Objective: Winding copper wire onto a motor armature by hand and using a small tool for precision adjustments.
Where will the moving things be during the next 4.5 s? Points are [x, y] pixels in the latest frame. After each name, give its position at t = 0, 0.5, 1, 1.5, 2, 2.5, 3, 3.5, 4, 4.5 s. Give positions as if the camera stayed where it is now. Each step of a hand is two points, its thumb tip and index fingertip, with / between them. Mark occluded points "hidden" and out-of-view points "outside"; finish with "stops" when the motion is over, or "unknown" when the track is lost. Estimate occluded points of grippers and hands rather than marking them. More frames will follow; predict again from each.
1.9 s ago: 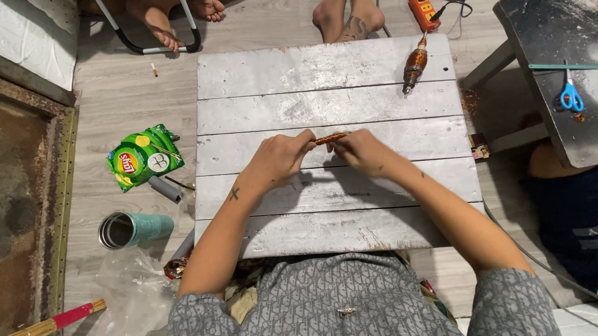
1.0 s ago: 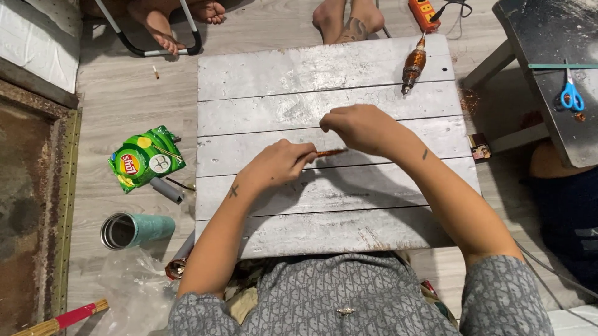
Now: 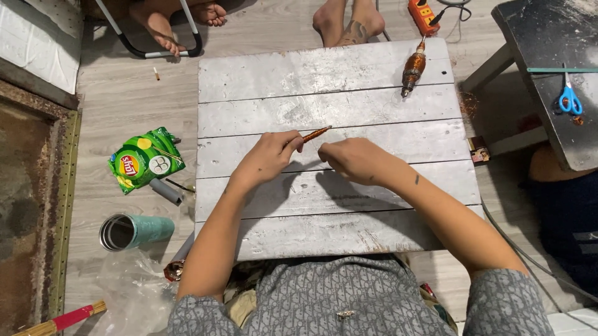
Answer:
thin rod wound with copper wire: [311, 136] [314, 150] [318, 160] [319, 171] [321, 167] [326, 175] [320, 164] [320, 178] [320, 179] [317, 168]
left hand: [298, 139]/[301, 153] [303, 151]/[302, 167] [307, 159]/[304, 175] [306, 167]/[301, 181] [308, 165]/[308, 177] [315, 172]/[310, 187] [308, 165]/[307, 176] [310, 175]/[308, 186] [310, 177]/[306, 190] [303, 168]/[305, 179]
right hand: [332, 156]/[325, 156] [332, 138]/[321, 141] [331, 136]/[325, 139] [334, 145]/[326, 146] [344, 141]/[334, 142] [339, 136]/[331, 135] [338, 147]/[323, 143] [332, 141]/[326, 146] [337, 150]/[331, 153] [332, 151]/[324, 155]

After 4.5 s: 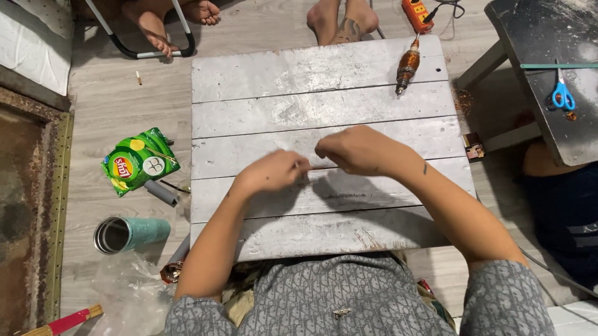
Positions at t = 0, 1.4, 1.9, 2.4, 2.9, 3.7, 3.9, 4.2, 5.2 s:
thin rod wound with copper wire: [317, 168] [314, 153] [309, 139] [314, 142] [316, 139] [318, 156] [321, 151] [319, 163] [323, 146]
left hand: [303, 168]/[304, 179] [298, 151]/[301, 163] [296, 145]/[298, 161] [300, 146]/[300, 161] [302, 147]/[304, 160] [309, 160]/[307, 170] [309, 154]/[316, 163] [312, 162]/[314, 169] [311, 148]/[308, 166]
right hand: [331, 152]/[323, 155] [324, 162]/[318, 162] [331, 162]/[321, 164] [331, 163]/[321, 165] [335, 157]/[323, 156] [333, 163]/[331, 165] [341, 155]/[330, 156] [336, 154]/[328, 157] [341, 154]/[335, 152]

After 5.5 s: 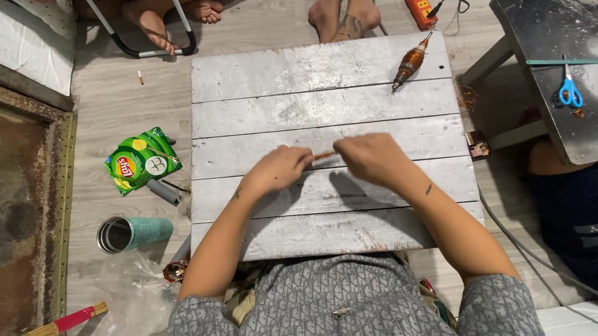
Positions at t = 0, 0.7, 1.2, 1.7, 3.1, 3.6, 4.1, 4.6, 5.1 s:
thin rod wound with copper wire: [320, 156] [320, 155] [332, 172] [324, 152] [325, 170] [325, 155] [318, 146] [321, 170] [323, 175]
left hand: [309, 160]/[308, 171] [311, 159]/[313, 163] [317, 166]/[322, 175] [309, 153]/[315, 161] [310, 165]/[317, 173] [313, 153]/[312, 171] [306, 147]/[306, 164] [308, 169]/[310, 179] [308, 170]/[312, 182]
right hand: [342, 145]/[341, 151] [339, 148]/[335, 153] [342, 148]/[335, 149] [340, 169]/[331, 169] [334, 139]/[331, 142] [329, 133]/[330, 135] [329, 164]/[332, 168] [329, 146]/[327, 150] [331, 143]/[330, 146]

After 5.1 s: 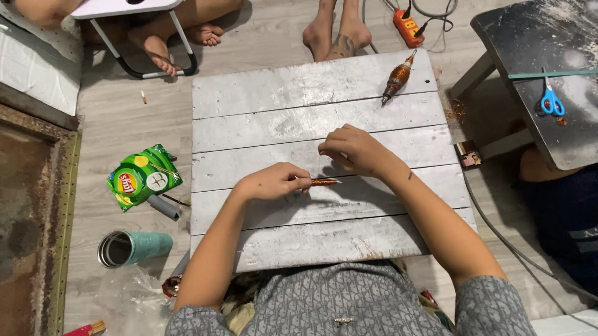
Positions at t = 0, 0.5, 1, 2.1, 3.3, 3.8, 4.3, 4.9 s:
thin rod wound with copper wire: [319, 182] [317, 174] [310, 171] [314, 145] [329, 161] [326, 160] [318, 150] [311, 152]
left hand: [304, 178]/[308, 189] [300, 172]/[306, 184] [300, 173]/[302, 182] [320, 153]/[302, 168] [332, 166]/[313, 173] [329, 167]/[311, 173] [321, 155]/[315, 164] [319, 158]/[294, 177]
right hand: [325, 151]/[325, 154] [324, 161]/[323, 165] [327, 172]/[331, 174] [323, 165]/[325, 170] unknown

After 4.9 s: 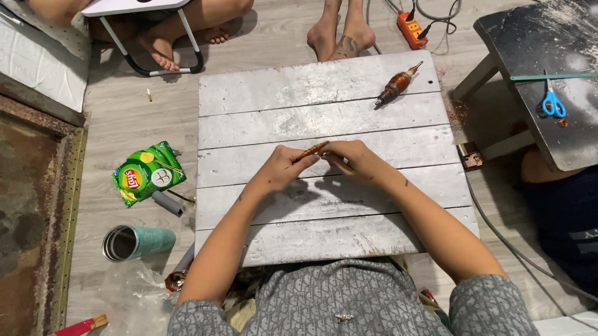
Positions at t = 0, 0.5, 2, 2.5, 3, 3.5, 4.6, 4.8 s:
thin rod wound with copper wire: [311, 150] [315, 164] [315, 147] [304, 144] [314, 149] [323, 166] [311, 140] [310, 141]
copper-wound motor armature: [396, 85] [396, 85] [393, 86] [388, 94] [391, 94] [391, 94] [381, 98] [384, 101]
left hand: [319, 156]/[294, 175] [317, 170]/[303, 183] [315, 151]/[304, 161] [305, 148]/[297, 159] [312, 152]/[302, 161] [320, 169]/[309, 176] [313, 145]/[303, 162] [311, 145]/[300, 161]
right hand: [325, 155]/[322, 157] [326, 156]/[326, 156] [389, 95]/[392, 76] [388, 105]/[387, 77] [328, 163]/[328, 165] [329, 151]/[331, 153] [394, 114]/[380, 82] [389, 113]/[382, 86]

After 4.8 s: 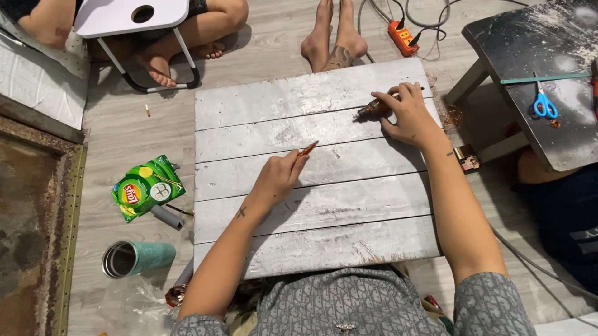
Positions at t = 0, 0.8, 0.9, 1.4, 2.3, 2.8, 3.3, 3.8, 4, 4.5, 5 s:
thin rod wound with copper wire: [306, 150] [235, 112] [231, 113] [229, 116] [196, 108] [208, 113] [284, 137] [305, 152] [312, 158] [323, 192] [301, 149]
copper-wound motor armature: [378, 109] [384, 121] [381, 134] [378, 112] [378, 114] [386, 108] stops
left hand: [306, 154]/[296, 170] [236, 119]/[246, 144] [232, 118]/[238, 143] [229, 120]/[236, 142] [197, 113]/[206, 139] [209, 117]/[218, 141] [289, 141]/[277, 155] [307, 155]/[295, 167] [311, 161]/[303, 169] [323, 190]/[313, 192] [299, 157]/[295, 160]
right hand: [384, 121]/[376, 94] [386, 132]/[376, 112] [382, 141]/[373, 120] [380, 123]/[373, 100] [385, 123]/[371, 106] [383, 118]/[390, 98] [343, 133]/[343, 108] [311, 164]/[307, 165] [320, 165]/[310, 169] [327, 165]/[330, 167] [315, 168]/[314, 171]

